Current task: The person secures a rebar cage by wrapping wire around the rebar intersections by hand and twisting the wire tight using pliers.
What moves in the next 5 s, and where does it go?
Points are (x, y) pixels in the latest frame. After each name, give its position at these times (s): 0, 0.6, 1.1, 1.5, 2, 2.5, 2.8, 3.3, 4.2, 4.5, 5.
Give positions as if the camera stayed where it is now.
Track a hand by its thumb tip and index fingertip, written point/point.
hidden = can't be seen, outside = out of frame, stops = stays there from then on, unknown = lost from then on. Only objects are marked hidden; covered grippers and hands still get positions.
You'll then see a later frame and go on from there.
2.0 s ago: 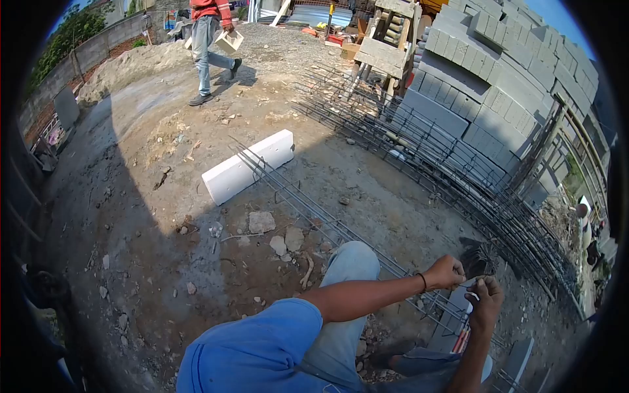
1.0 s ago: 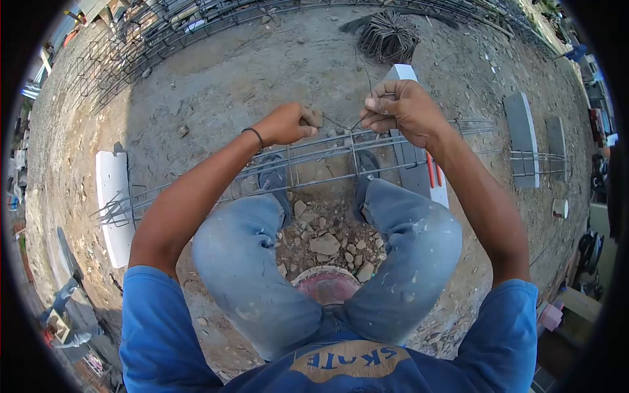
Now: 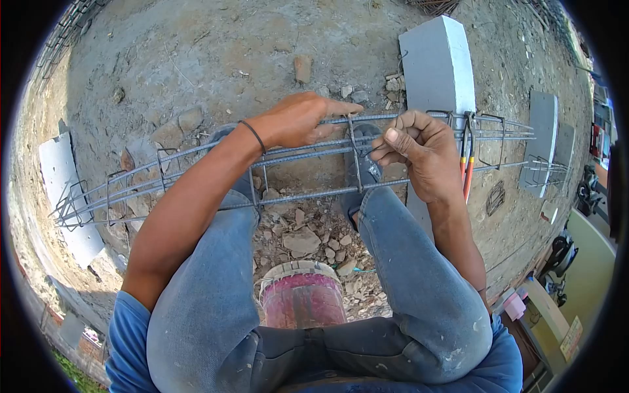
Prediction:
thin tie wire: (378, 145) (351, 127) (361, 95) (352, 82) (346, 86) (355, 103) (349, 119) (350, 105) (340, 94) (338, 95) (348, 100)
left hand: (334, 130)/(359, 109) (335, 126)/(333, 113) (347, 131)/(357, 106) (341, 122)/(348, 101) (344, 117)/(349, 105) (339, 106)/(338, 110) (336, 93)/(328, 103) (339, 90)/(337, 93) (347, 124)/(342, 112) (346, 124)/(339, 111) (350, 120)/(343, 110)
right hand: (386, 129)/(386, 131) (360, 133)/(368, 135) (360, 101)/(371, 103) (353, 91)/(363, 94) (361, 101)/(363, 92) (361, 109)/(363, 107) (365, 140)/(365, 135) (360, 103)/(366, 102) (347, 105)/(338, 97) (345, 102)/(340, 96) (357, 94)/(361, 98)

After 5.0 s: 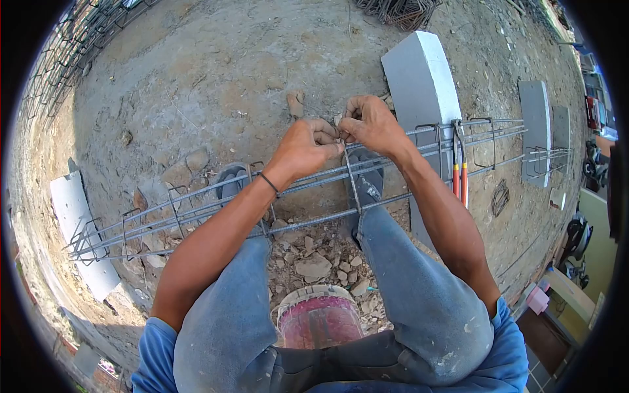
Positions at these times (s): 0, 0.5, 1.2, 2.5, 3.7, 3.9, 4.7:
thin tie wire: (337, 130) (338, 134) (342, 131) (354, 135) (358, 129) stops
left hand: (340, 149)/(333, 140) (346, 156)/(339, 139) (336, 158)/(338, 128) (342, 140)/(343, 133) (354, 137)/(351, 131) stops
right hand: (344, 124)/(349, 126) (339, 121)/(348, 121) (346, 120)/(351, 125) (370, 150)/(371, 147) (375, 145)/(375, 144) (371, 160)/(371, 160) (360, 153)/(366, 135)

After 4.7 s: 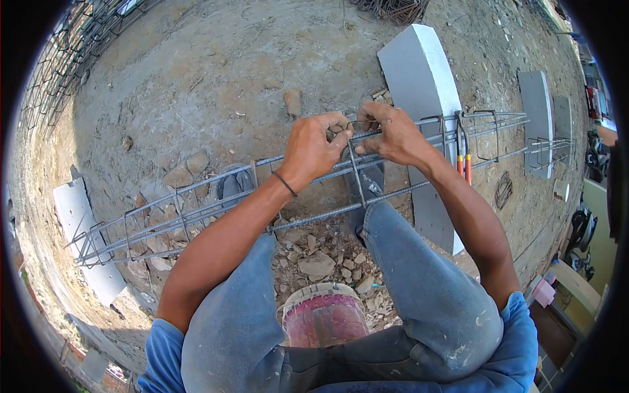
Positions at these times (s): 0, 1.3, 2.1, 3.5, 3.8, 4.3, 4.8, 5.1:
thin tie wire: (356, 125) (344, 123) (334, 121) (341, 130) stops
pliers with red and yellow handles: (464, 154) (464, 154) (464, 154) (463, 156) (476, 150) (385, 95) (349, 97) (347, 96)
left hand: (348, 134)/(346, 129) (344, 131)/(341, 128) (337, 116)/(347, 114) (334, 123)/(333, 126) (339, 123)/(339, 127) (334, 152)/(326, 141) (332, 149)/(333, 143) (333, 149)/(333, 143)
right hand: (358, 149)/(364, 130) (357, 120)/(347, 103) (349, 123)/(330, 108) (453, 186)/(470, 163) (481, 173)/(480, 162) (421, 72)/(396, 68) (388, 61)/(352, 71) (376, 63)/(352, 68)

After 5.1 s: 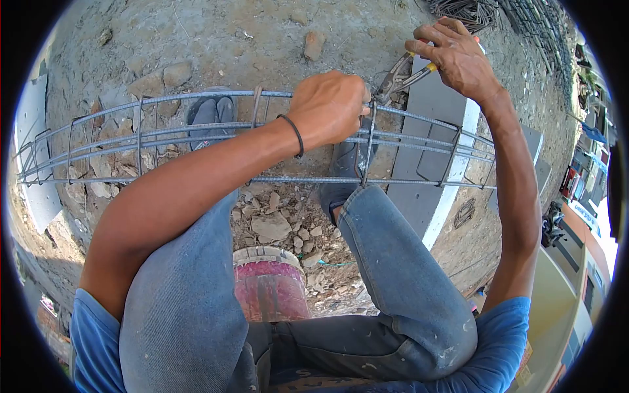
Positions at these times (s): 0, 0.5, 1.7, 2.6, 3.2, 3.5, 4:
pliers with red and yellow handles: (418, 67) (425, 82) (419, 68) (396, 50) (372, 32) (411, 55) (415, 55)
left hand: (356, 111)/(356, 104) (353, 113)/(353, 105) (351, 109)/(344, 77) (455, 132)/(394, 112) (452, 138)/(418, 128) (452, 185)/(447, 183) (437, 217)/(434, 209)
right hand: (437, 51)/(411, 42) (433, 102)/(455, 84) (432, 63)/(452, 58) (434, 39)/(413, 23) (394, 19)/(358, 5) (437, 55)/(429, 29) (444, 55)/(418, 19)

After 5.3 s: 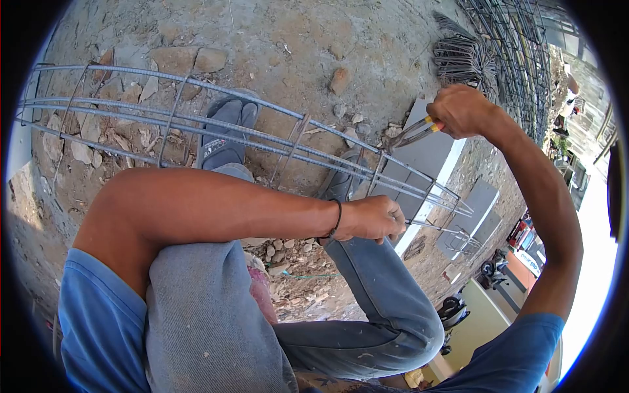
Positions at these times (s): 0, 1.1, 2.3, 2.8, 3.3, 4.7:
left hand: (406, 228)/(400, 225) (432, 139)/(437, 146) (378, 134)/(394, 127) (374, 139)/(395, 129) (369, 138)/(391, 118) (370, 137)/(384, 105)
right hand: (444, 121)/(438, 107) (447, 133)/(449, 129) (445, 131)/(427, 109) (438, 132)/(436, 123) (436, 125)/(435, 116) (439, 121)/(438, 118)

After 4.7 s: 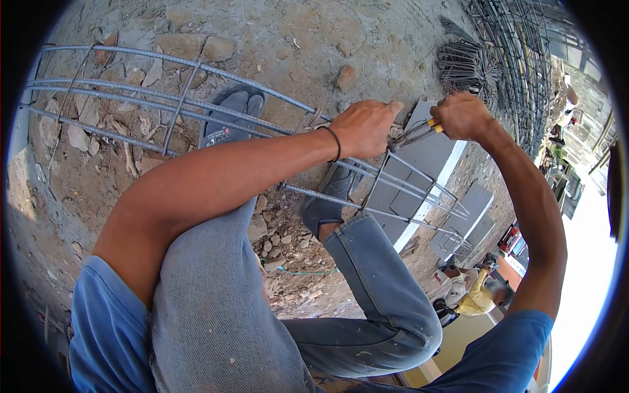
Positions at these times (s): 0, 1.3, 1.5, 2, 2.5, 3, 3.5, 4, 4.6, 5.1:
thin tie wire: (390, 144) (521, 292) (519, 328) (437, 320) (461, 370) (474, 353) (467, 359) (453, 377) (454, 378) (448, 371)
pliers with red and yellow handles: (429, 126) (473, 296) (457, 312) (441, 215) (413, 206) stops
left hand: (377, 135)/(392, 104) (507, 312)/(492, 293) (503, 340)/(480, 332) (445, 333)/(436, 292) (459, 368)/(456, 343) (480, 351)/(484, 322) (478, 373)/(487, 344) (463, 386)/(468, 385) (463, 386)/(470, 385) (461, 387)/(464, 375)
right hand: (443, 124)/(443, 120) (462, 339)/(450, 339) (445, 356)/(424, 351) (428, 248)/(424, 245) (404, 234)/(409, 224) (456, 366)/(445, 363) (454, 358)/(445, 359) (443, 362)/(432, 367) (440, 365)/(429, 369) (436, 363)/(426, 364)

